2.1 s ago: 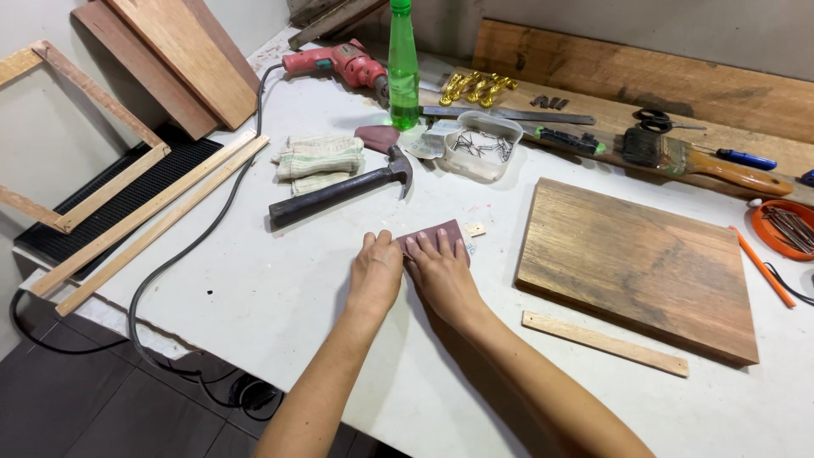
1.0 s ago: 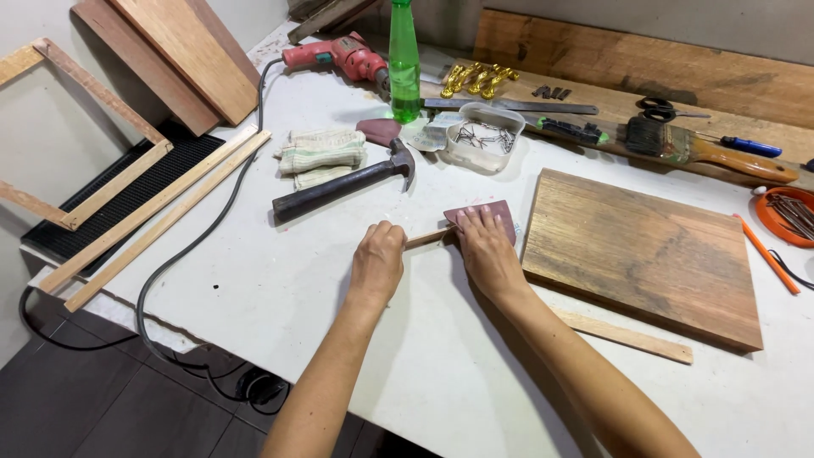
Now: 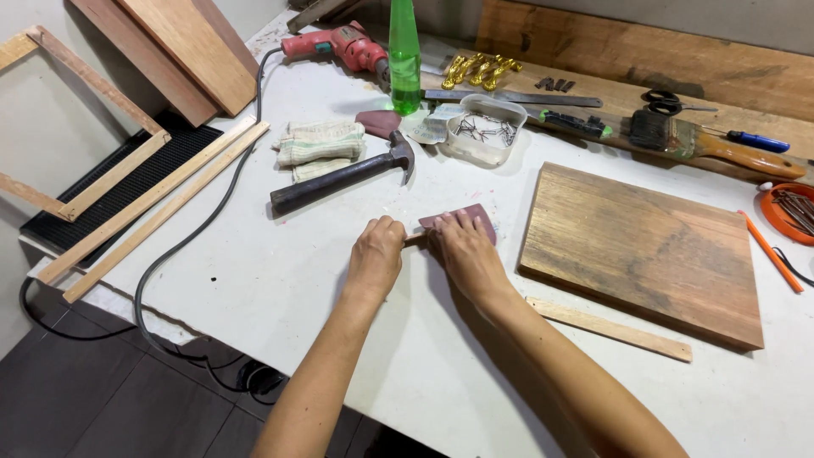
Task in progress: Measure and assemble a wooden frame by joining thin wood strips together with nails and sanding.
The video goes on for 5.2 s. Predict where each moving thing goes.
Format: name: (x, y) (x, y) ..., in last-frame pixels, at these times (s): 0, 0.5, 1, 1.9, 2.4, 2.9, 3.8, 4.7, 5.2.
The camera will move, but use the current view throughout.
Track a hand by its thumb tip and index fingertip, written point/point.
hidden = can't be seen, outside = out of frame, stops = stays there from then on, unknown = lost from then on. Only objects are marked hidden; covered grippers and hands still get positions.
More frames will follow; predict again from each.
maroon sandpaper piece: (459, 225) (440, 236) (477, 217) (436, 236) (471, 221) (473, 223) (452, 228) (456, 233) (449, 237)
left hand: (392, 238)/(397, 242) (393, 249)/(401, 247) (393, 246)/(396, 255) (394, 253)/(397, 254) (390, 249)/(399, 254) (398, 249)/(400, 244) (396, 243)/(404, 247) (400, 249)/(404, 255) (402, 253)/(405, 257)
right hand: (444, 236)/(440, 218) (418, 251)/(415, 230) (460, 227)/(458, 214) (413, 263)/(414, 232) (458, 229)/(452, 213) (459, 236)/(453, 221) (449, 242)/(438, 225) (447, 243)/(444, 230) (443, 249)/(434, 231)

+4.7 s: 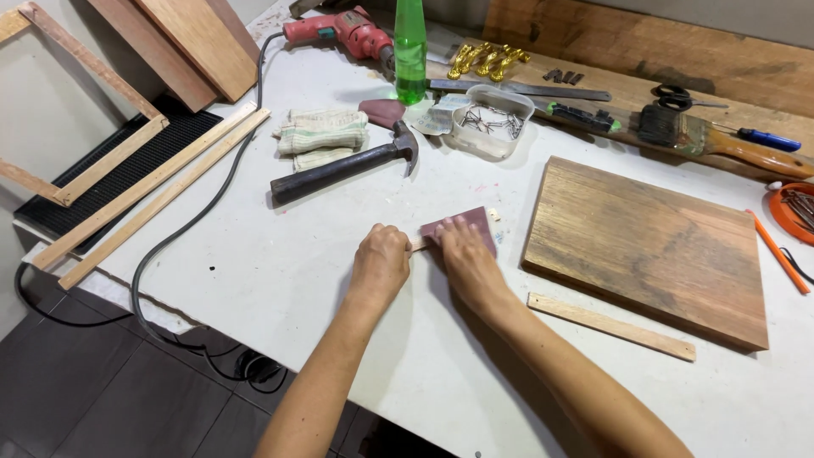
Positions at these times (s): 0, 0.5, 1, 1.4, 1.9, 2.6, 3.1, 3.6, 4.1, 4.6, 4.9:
maroon sandpaper piece: (459, 232) (452, 236) (453, 216) (477, 218) (500, 229) (694, 307) outside outside outside outside outside
short thin wood strip: (434, 238) (436, 241) (436, 234) (435, 233) (476, 239) (664, 308) (790, 372) outside outside outside outside
left hand: (402, 246)/(406, 253) (404, 251)/(407, 255) (399, 240)/(409, 239) (398, 239)/(405, 241) (442, 249)/(448, 240) (631, 310)/(628, 298) (718, 359)/(720, 349) outside outside outside outside
right hand: (450, 241)/(447, 228) (446, 247)/(437, 229) (453, 231)/(440, 210) (462, 228)/(459, 210) (494, 260)/(482, 225) (667, 326)/(677, 294) (813, 414)/outside outside outside outside outside

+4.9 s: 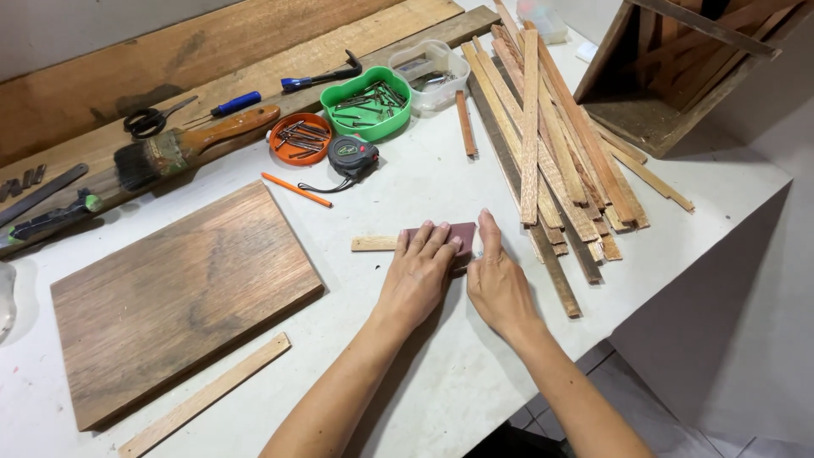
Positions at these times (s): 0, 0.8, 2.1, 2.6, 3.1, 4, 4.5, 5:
maroon sandpaper piece: (445, 239) (403, 236) (422, 237) (435, 235) (349, 233) (431, 223) (362, 224) (364, 233)
short thin wood strip: (420, 243) (438, 242) (426, 257) (427, 255) (413, 238) (426, 237) (420, 240) (419, 244)
left hand: (442, 264)/(451, 238) (410, 257)/(422, 236) (428, 260)/(431, 249) (435, 259)/(438, 245) (357, 244)/(359, 238) (430, 246)/(434, 235) (357, 246)/(365, 235) (371, 248)/(375, 241)
right hand: (481, 260)/(492, 207) (472, 245)/(471, 238) (464, 248)/(461, 240) (463, 248)/(460, 245) (463, 242)/(462, 243) (465, 246)/(464, 242) (459, 246)/(459, 240) (457, 245)/(460, 240)

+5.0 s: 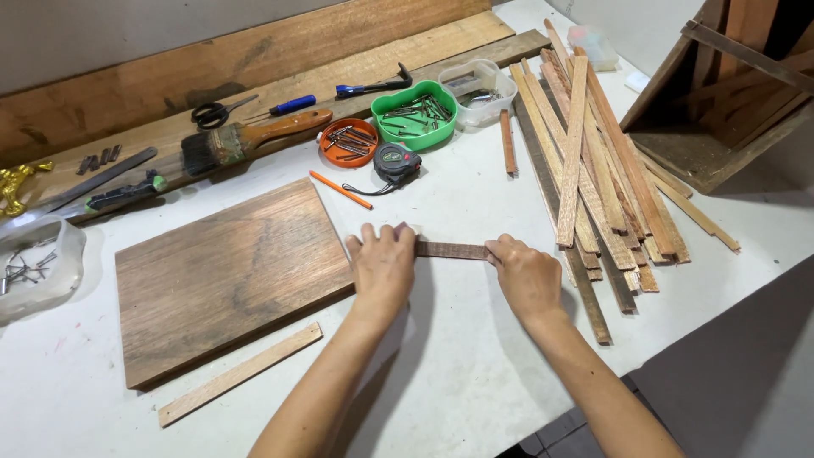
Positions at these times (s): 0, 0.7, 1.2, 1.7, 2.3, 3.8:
maroon sandpaper piece: (399, 234) (393, 243) (394, 239) (394, 237) (330, 275) (94, 426)
short thin wood strip: (452, 251) (448, 254) (446, 253) (440, 251) (367, 276) (129, 401)
left hand: (405, 249)/(409, 244) (409, 248)/(413, 243) (397, 251)/(405, 239) (398, 252)/(402, 237) (335, 291)/(328, 269) (121, 448)/(74, 406)
right hand: (489, 256)/(492, 251) (493, 254)/(493, 252) (494, 254)/(491, 252) (490, 248)/(486, 246) (425, 263)/(416, 261) (187, 367)/(166, 356)

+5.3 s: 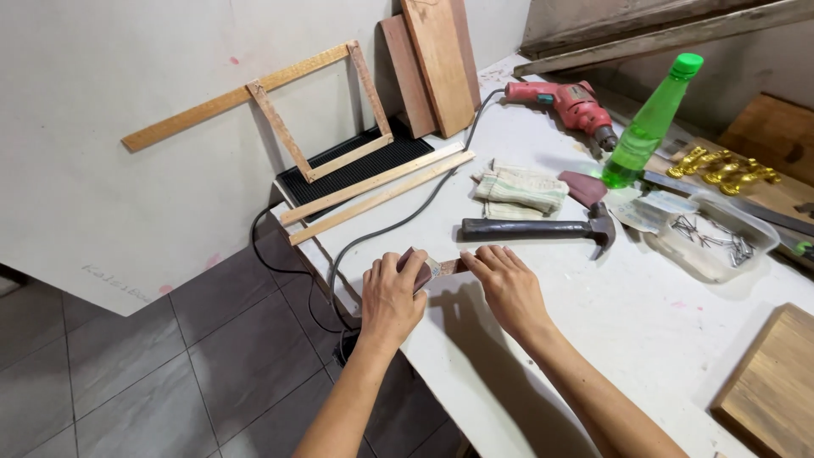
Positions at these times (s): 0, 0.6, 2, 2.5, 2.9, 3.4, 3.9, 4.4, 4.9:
maroon sandpaper piece: (418, 268) (366, 220) (446, 191) (537, 167) (574, 160) (564, 158) (575, 175) stops
short thin wood strip: (448, 267) (386, 211) (374, 204) stops
left hand: (421, 293)/(423, 255) (368, 235)/(366, 198) (445, 207)/(455, 175) (544, 167)/(561, 158) (573, 164)/(591, 156) (559, 176)/(572, 149) (447, 186)/(449, 170) (370, 186)/(374, 177) (351, 188)/(356, 179)
right hand: (489, 275)/(468, 250) (421, 208)/(401, 190) (458, 205)/(461, 177) (558, 182)/(569, 148) (586, 175)/(601, 146) (574, 174)/(583, 143) (458, 185)/(454, 161) (389, 190)/(376, 171) (378, 179)/(367, 170)

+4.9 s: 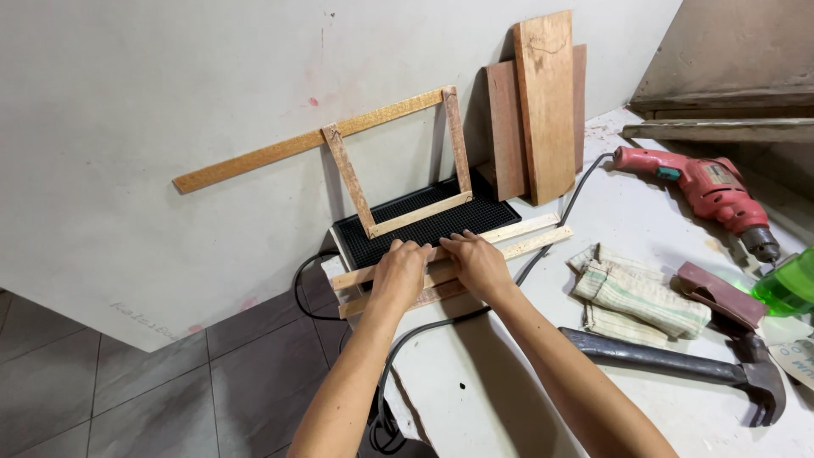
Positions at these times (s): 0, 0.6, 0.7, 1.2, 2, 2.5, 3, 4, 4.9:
long pale wood strip: (445, 251) (471, 249) (489, 256) (618, 320) outside outside outside outside outside
left hand: (423, 261)/(430, 249) (449, 264)/(464, 247) (463, 270)/(481, 253) (591, 327)/(618, 320) outside outside outside outside outside
right hand: (455, 253)/(443, 238) (489, 259)/(471, 239) (507, 268)/(489, 247) (643, 347)/(630, 316) outside outside outside outside outside

